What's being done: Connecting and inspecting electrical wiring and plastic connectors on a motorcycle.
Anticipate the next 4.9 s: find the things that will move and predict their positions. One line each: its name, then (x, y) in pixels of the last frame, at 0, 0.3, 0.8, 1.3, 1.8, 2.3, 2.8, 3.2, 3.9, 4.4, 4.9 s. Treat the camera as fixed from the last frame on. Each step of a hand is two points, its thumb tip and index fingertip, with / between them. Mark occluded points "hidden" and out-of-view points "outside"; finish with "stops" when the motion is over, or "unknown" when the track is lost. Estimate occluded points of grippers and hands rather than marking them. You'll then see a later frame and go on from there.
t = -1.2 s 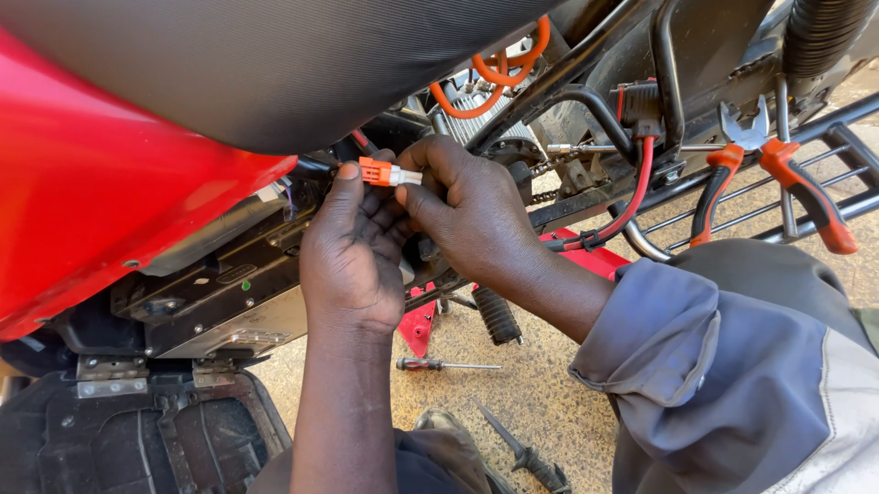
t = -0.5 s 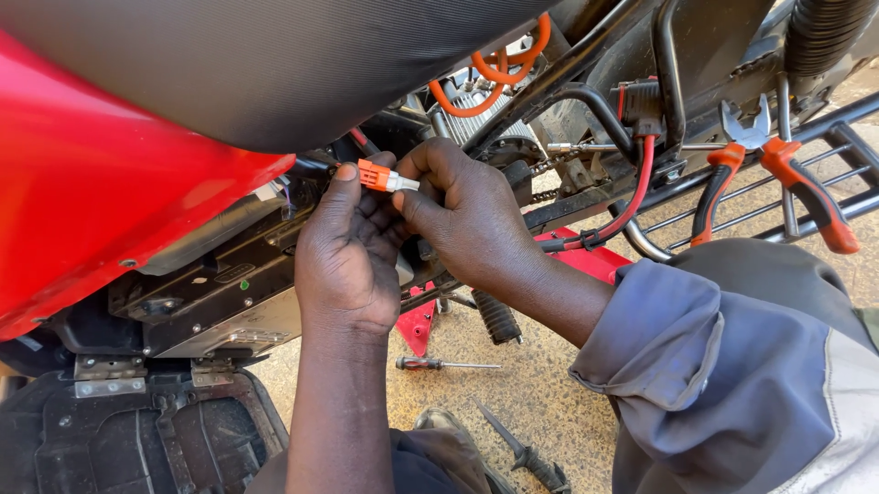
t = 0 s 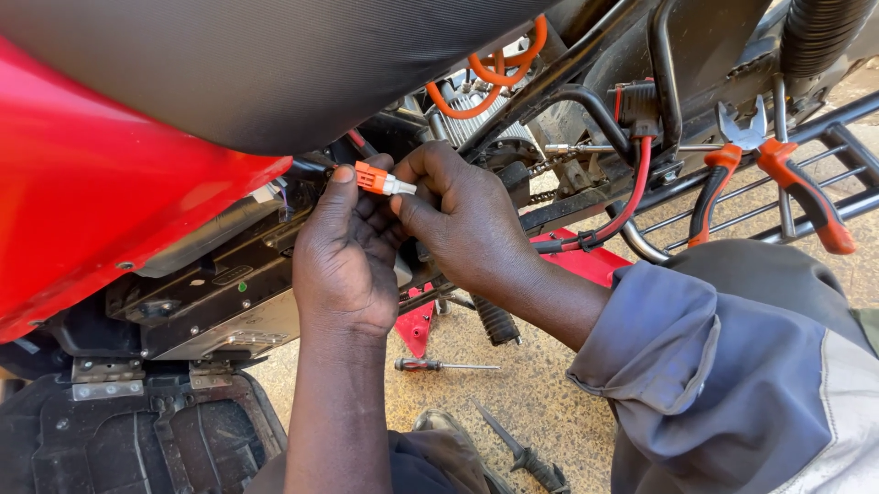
orange and white wire connector: (382, 181) (379, 182) (381, 180) (380, 181) (382, 176) (381, 182) (381, 186) (373, 191) stops
thin short jumper wire: hidden hidden hidden hidden hidden hidden (447, 167) (412, 165) (428, 179) stops
left hand: (339, 175)/(378, 162) (341, 174)/(379, 162) (339, 176)/(379, 162) (340, 175)/(380, 162) (345, 175)/(383, 160) (345, 177)/(382, 155) (342, 174)/(384, 168) (408, 188)/(384, 179) stops
right hand: (402, 192)/(398, 179) (404, 192)/(399, 179) (402, 195)/(398, 181) (403, 194)/(398, 179) (412, 177)/(405, 163) (453, 204)/(437, 157) (446, 181)/(434, 154) (421, 168)/(413, 151) (440, 170)/(419, 159) (428, 180)/(420, 156) (428, 182)/(424, 177)

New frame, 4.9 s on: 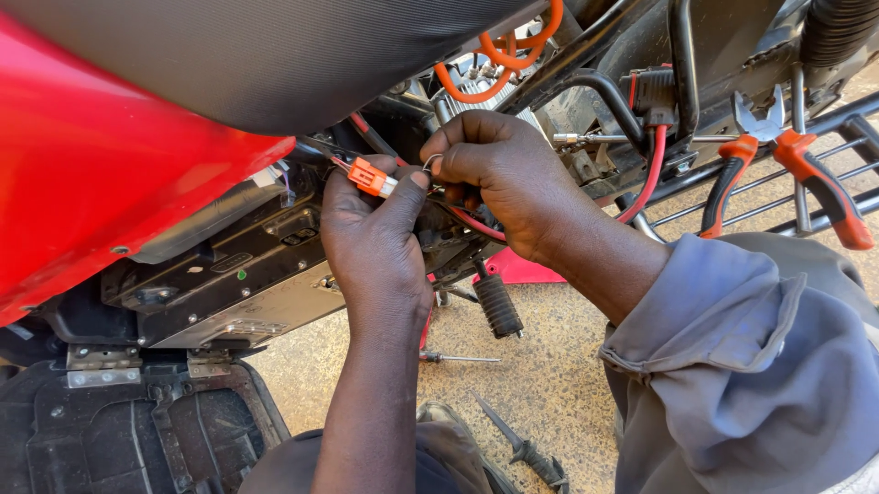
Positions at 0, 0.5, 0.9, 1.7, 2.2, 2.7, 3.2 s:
thin short jumper wire: (433, 159) (441, 147) (422, 156) (426, 152) (413, 154) (398, 147) (391, 157)
left hand: (420, 175)/(391, 166) (396, 166)/(395, 158) (345, 162)/(392, 146) (350, 162)/(394, 149) (350, 161)/(393, 148) (346, 159)/(382, 156) (347, 166)/(378, 160)
right hand: (436, 169)/(432, 163) (452, 149)/(440, 137) (435, 158)/(428, 147) (439, 155)/(431, 142) (425, 154)/(422, 141) (405, 161)/(394, 144) (402, 165)/(395, 158)

